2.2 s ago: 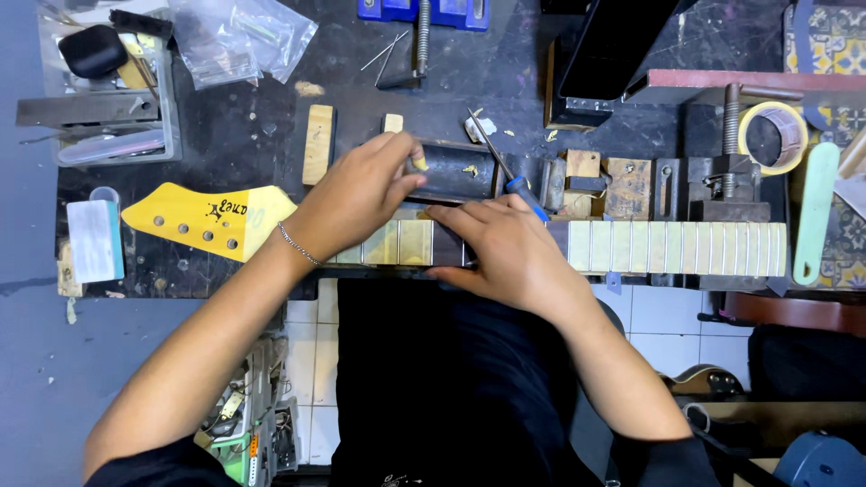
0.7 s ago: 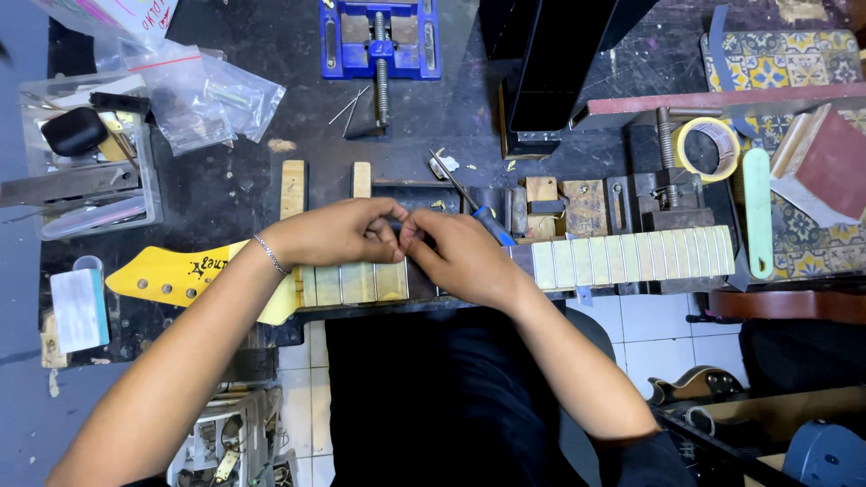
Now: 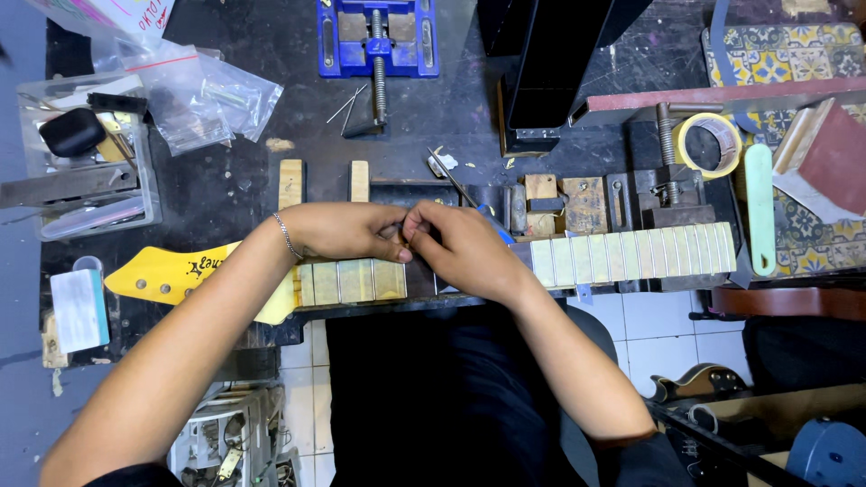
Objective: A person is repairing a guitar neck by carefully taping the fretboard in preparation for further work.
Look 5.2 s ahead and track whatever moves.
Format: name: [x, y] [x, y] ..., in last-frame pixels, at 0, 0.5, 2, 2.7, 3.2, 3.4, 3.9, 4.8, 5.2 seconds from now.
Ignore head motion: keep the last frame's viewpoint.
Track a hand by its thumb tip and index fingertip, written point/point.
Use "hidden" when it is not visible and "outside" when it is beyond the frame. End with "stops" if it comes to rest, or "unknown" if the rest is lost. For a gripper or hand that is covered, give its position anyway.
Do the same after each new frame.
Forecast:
left hand: [410, 257]/[407, 251] [405, 261]/[415, 245] [393, 251]/[418, 237] [392, 254]/[421, 238] [382, 236]/[399, 210] [383, 255]/[390, 237] [387, 323]/[385, 309] [402, 364]/[398, 340] [416, 354]/[404, 326]
right hand: [410, 237]/[410, 237] [413, 236]/[409, 236] [413, 236]/[409, 237] [413, 236]/[409, 237] [418, 233]/[409, 235] [411, 242]/[405, 242] [404, 316]/[396, 302] [406, 348]/[407, 340] [420, 345]/[418, 332]

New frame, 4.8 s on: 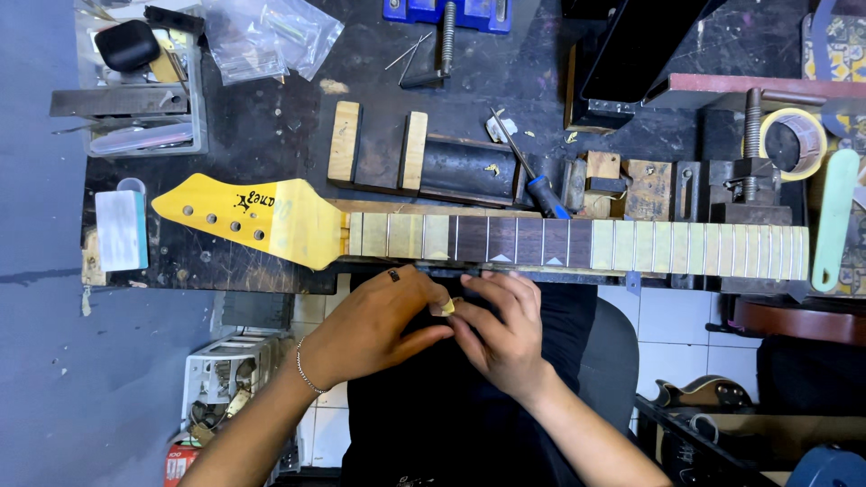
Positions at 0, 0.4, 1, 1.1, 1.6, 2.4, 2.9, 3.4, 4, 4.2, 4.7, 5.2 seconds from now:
crumpled masking tape scrap: hidden [463, 308] [482, 286] [494, 274] [505, 259] [539, 196] [555, 165] hidden hidden hidden hidden [555, 115]
left hand: [450, 330]/[447, 305] [461, 322]/[452, 293] [457, 302]/[459, 270] [455, 287]/[464, 266] [439, 210]/[453, 199] [439, 217]/[451, 203] [440, 215]/[452, 202] [445, 215]/[457, 199] [443, 217]/[452, 198] stops
right hand: [451, 315]/[452, 307] [467, 313]/[468, 300] [487, 277]/[481, 273] [506, 271]/[495, 269] [509, 267]/[508, 260] [496, 173]/[495, 172] [562, 174]/[566, 171] [559, 152]/[559, 154] [533, 133]/[529, 135] [542, 126]/[538, 126] [574, 149]/[576, 156] [562, 116]/[557, 113]

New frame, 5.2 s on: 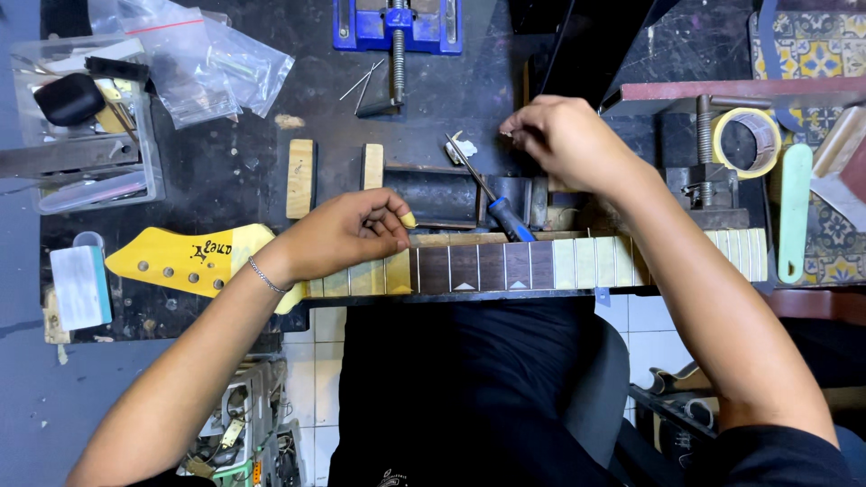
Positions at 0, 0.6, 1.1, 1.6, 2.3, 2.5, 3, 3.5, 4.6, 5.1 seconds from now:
crumpled masking tape scrap: [510, 134] [568, 131] [581, 164] [592, 190] [509, 148] [489, 154] [519, 126] [478, 132] hidden [497, 135]
left hand: [402, 246]/[410, 226] [404, 243]/[413, 230] [404, 245]/[413, 229] [404, 244]/[413, 228] [435, 190]/[438, 152] [473, 159]/[477, 129] [465, 130]/[461, 109] [456, 163]/[459, 133] [402, 250]/[419, 239] [407, 252]/[426, 240]
right hand: [516, 135]/[512, 132] [570, 127]/[558, 138] [600, 212]/[605, 204] [599, 199]/[592, 191] [516, 158]/[522, 170] [493, 161]/[500, 168] [494, 140]/[496, 105] [483, 132]/[490, 139] [493, 109]/[548, 136] [498, 135]/[484, 147]

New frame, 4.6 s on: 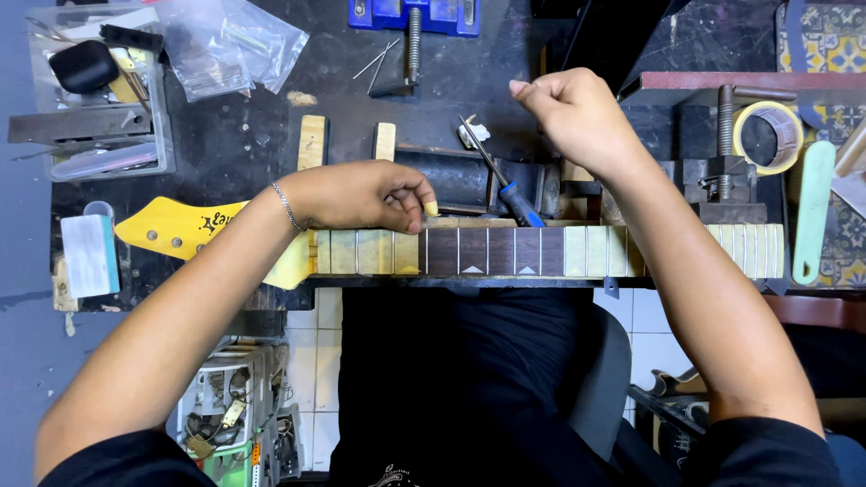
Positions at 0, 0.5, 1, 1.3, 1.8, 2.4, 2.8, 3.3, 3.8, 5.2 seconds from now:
left hand: [412, 227]/[429, 217] [417, 229]/[436, 218] [417, 227]/[443, 214] [414, 223]/[442, 214] [416, 227]/[443, 214] [406, 224]/[441, 214] [406, 225]/[445, 201] [408, 227]/[438, 210] [416, 217]/[431, 208] [421, 238]/[426, 225]
right hand: [512, 85]/[567, 114] [515, 113]/[500, 125] [491, 111]/[526, 135] [510, 130]/[494, 111] [524, 101]/[506, 103] [478, 195]/[461, 191] [475, 199]/[461, 195] [467, 202]/[451, 188] [473, 195]/[454, 179] [449, 225]/[442, 215]

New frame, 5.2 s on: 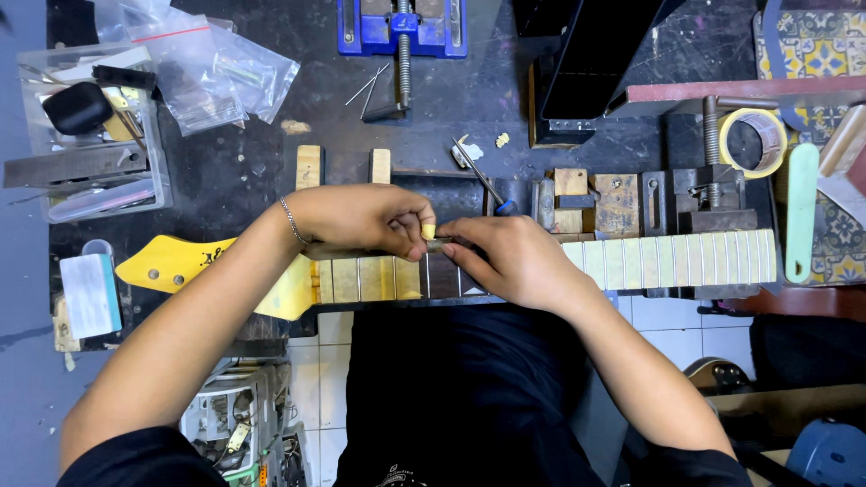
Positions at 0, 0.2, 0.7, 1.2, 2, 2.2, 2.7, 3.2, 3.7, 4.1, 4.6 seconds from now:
masking tape strip: [407, 279] [407, 279] [407, 279] [407, 279] [407, 279] [407, 279] [408, 276] [408, 275] [408, 277] [409, 284] [406, 299]
left hand: [421, 262]/[425, 248] [419, 265]/[423, 245] [412, 251]/[423, 240] [410, 245]/[425, 234] [418, 249]/[433, 233] [412, 245]/[425, 230] [407, 250]/[426, 230] [407, 241]/[418, 221] [407, 262]/[413, 242] [396, 285]/[406, 276] [401, 334]/[411, 318]
right hand: [448, 249]/[440, 238] [448, 248]/[439, 239] [450, 249]/[442, 238] [450, 248]/[442, 237] [451, 248]/[442, 237] [451, 247]/[442, 235] [451, 249]/[441, 235] [451, 249]/[440, 236] [450, 247]/[439, 236] [446, 269]/[431, 256] [424, 319]/[407, 280]

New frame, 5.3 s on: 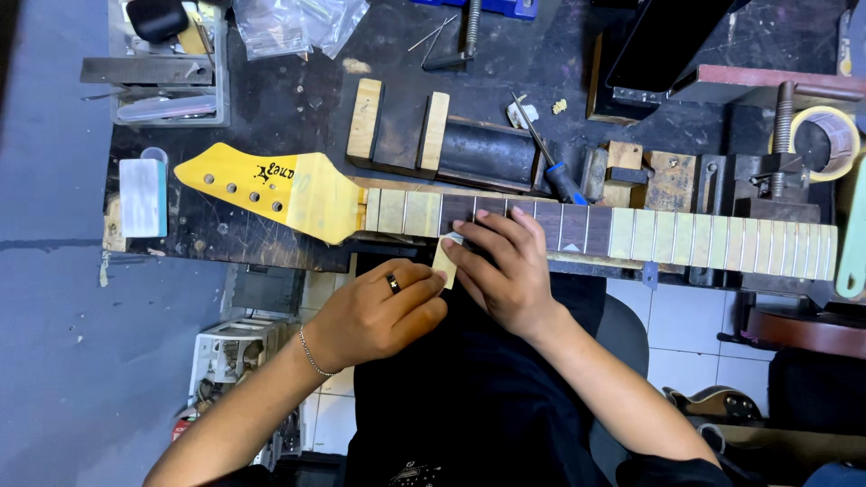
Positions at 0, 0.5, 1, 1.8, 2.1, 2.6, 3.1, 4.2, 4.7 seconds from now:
masking tape strip: [445, 261] [445, 272] [509, 257] [605, 237] [602, 233] stops
left hand: [449, 305]/[451, 298] [451, 316]/[453, 309] [524, 328]/[521, 324] [618, 206]/[641, 167] [616, 200]/[629, 166] [615, 197]/[623, 165] [612, 209]/[620, 177] [613, 199]/[621, 178] [606, 208]/[617, 187]
right hand: [452, 260]/[444, 248] [449, 273]/[444, 260] [500, 316]/[504, 306] [607, 258]/[666, 230] [607, 254]/[672, 228] [609, 260]/[673, 230] stops

